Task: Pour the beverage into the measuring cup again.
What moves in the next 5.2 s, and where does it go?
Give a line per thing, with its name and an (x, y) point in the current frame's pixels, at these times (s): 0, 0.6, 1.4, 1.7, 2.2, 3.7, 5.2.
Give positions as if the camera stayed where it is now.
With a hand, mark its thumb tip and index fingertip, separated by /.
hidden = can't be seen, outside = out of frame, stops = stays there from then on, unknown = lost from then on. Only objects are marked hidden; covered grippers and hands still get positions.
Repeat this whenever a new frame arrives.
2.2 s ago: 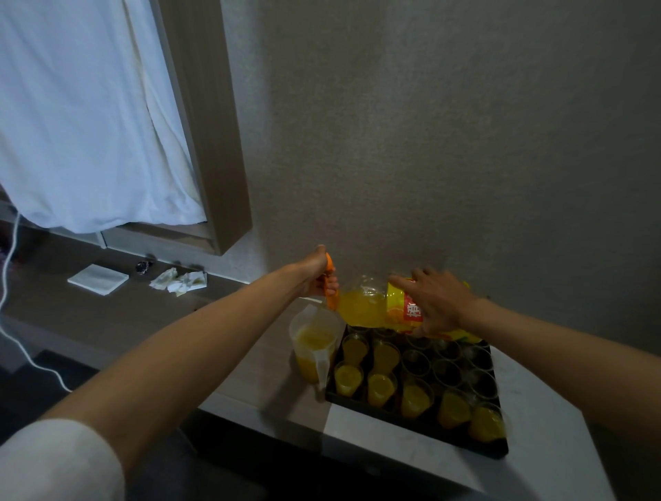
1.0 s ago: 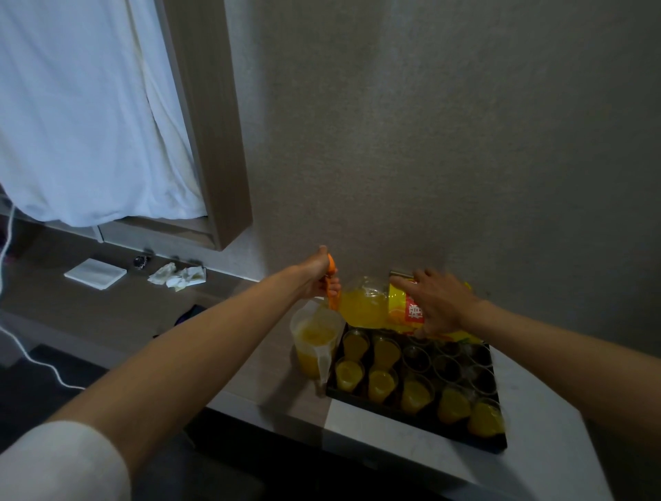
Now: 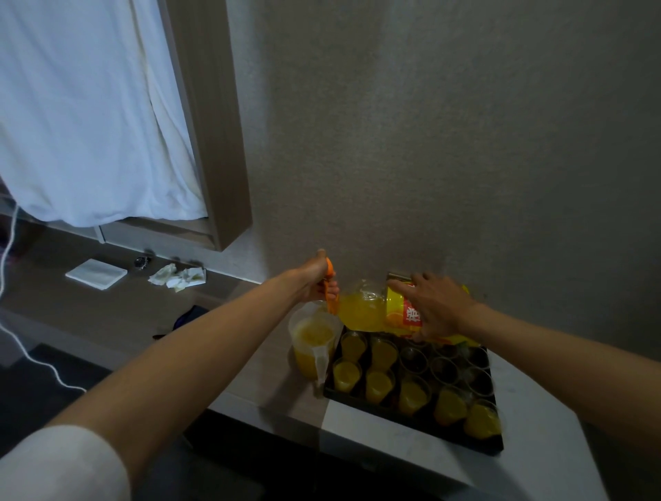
large orange drink bottle: (393, 310) (392, 311) (389, 311) (388, 312) (377, 317) (331, 255) (322, 289)
left hand: (320, 253)/(329, 275) (321, 255)/(328, 275) (319, 253)/(328, 276) (318, 258)/(326, 277) (310, 249)/(318, 270) (357, 160)/(358, 186) (335, 238)/(335, 226)
right hand: (408, 340)/(389, 276) (406, 340)/(388, 276) (402, 343)/(384, 279) (400, 344)/(383, 281) (387, 346)/(377, 283) (321, 235)/(355, 204) (310, 272)/(335, 260)

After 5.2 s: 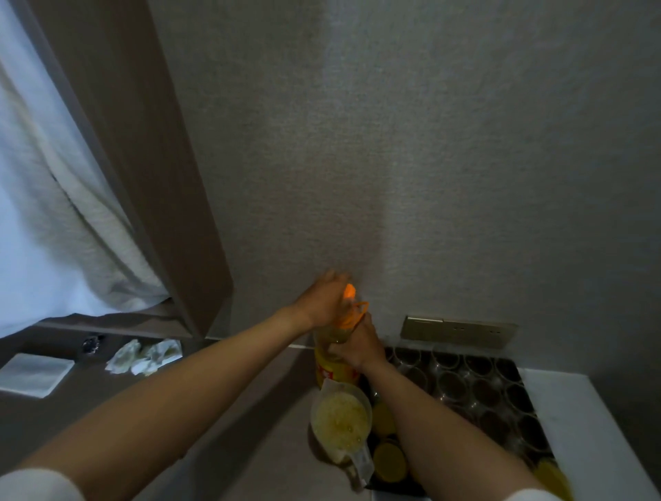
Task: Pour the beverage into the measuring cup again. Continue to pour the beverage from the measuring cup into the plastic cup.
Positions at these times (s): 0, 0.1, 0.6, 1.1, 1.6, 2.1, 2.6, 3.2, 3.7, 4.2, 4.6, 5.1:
clear plastic measuring cup: (341, 424) (341, 424) (341, 424) (341, 424) (341, 424) (341, 424) (341, 424) (343, 423) (347, 425) (344, 430) (330, 431) (386, 404)
orange bottle cap: (348, 291) (344, 297) (347, 304) (345, 305) (344, 306) stops
left hand: (349, 300)/(344, 281) (344, 309)/(343, 285) (354, 312)/(334, 291) (348, 300)/(332, 293) (349, 309)/(333, 294) (346, 314)/(336, 302) (339, 339)/(320, 326) (347, 458)/(344, 381) (331, 454)/(367, 384) (317, 457)/(362, 390) (310, 461)/(346, 386) (376, 441)/(408, 353)
right hand: (324, 347)/(345, 314) (322, 346)/(345, 316) (323, 347)/(340, 319) (318, 348)/(343, 317) (321, 348)/(341, 318) (322, 349)/(343, 312) (336, 372)/(375, 327) (357, 434)/(377, 412) (345, 453)/(349, 457) (352, 446)/(344, 455) (349, 431)/(343, 463) (419, 410)/(414, 438)

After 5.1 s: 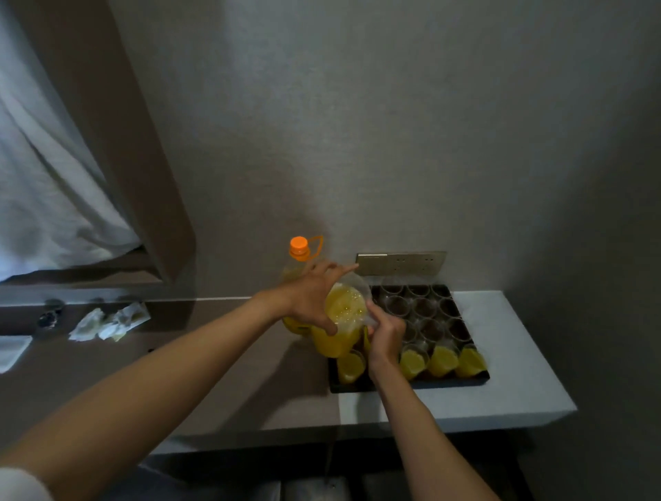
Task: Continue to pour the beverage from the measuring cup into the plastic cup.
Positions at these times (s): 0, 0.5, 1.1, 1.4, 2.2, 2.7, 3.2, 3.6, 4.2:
clear plastic measuring cup: (342, 313) (422, 290) (468, 274) (470, 270) (475, 273) (466, 278) (437, 286) (425, 289) (432, 295)
small clear plastic cup: (409, 332) (409, 332) (409, 332) (409, 332) (413, 317) (395, 284) (370, 279) (366, 281) (368, 285)
left hand: (334, 330)/(355, 263) (427, 307)/(399, 241) (411, 336)/(408, 314) (396, 340)/(418, 316) (422, 331)/(422, 304) (410, 298)/(389, 266) (383, 291)/(361, 264) (382, 291)/(358, 263) (385, 296)/(363, 268)
right hand: (365, 304)/(363, 321) (456, 286)/(452, 294) (503, 270)/(510, 287) (505, 267)/(511, 282) (510, 269)/(512, 281) (506, 266)/(511, 281) (480, 263)/(477, 269) (464, 258)/(462, 266) (462, 255)/(458, 275)

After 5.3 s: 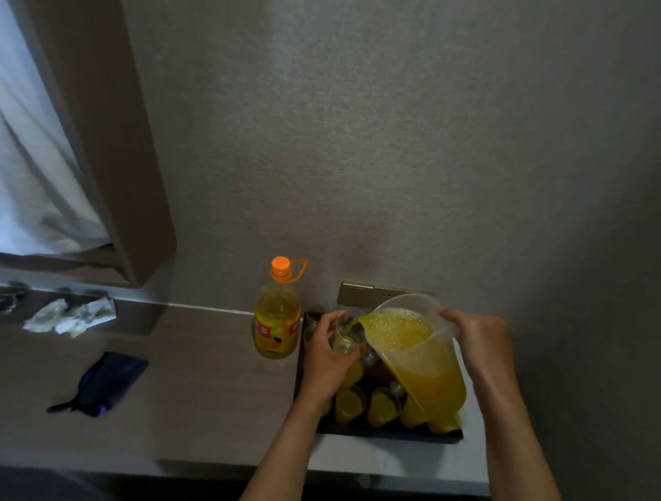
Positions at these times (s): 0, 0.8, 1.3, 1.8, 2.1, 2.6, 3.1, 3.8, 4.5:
left hand: (365, 346)/(347, 314) (363, 352)/(346, 320) (359, 356)/(342, 324) (354, 357)/(337, 326) (354, 357)/(338, 326) (355, 356)/(338, 324) (356, 358)/(338, 327) (361, 360)/(342, 330) (367, 360)/(348, 331)
right hand: (436, 307)/(436, 328) (446, 298)/(455, 330) (446, 297)/(454, 328) (442, 295)/(453, 331) (438, 295)/(452, 329) (439, 297)/(448, 330) (438, 298)/(451, 332) (441, 301)/(458, 337) (444, 301)/(456, 334)

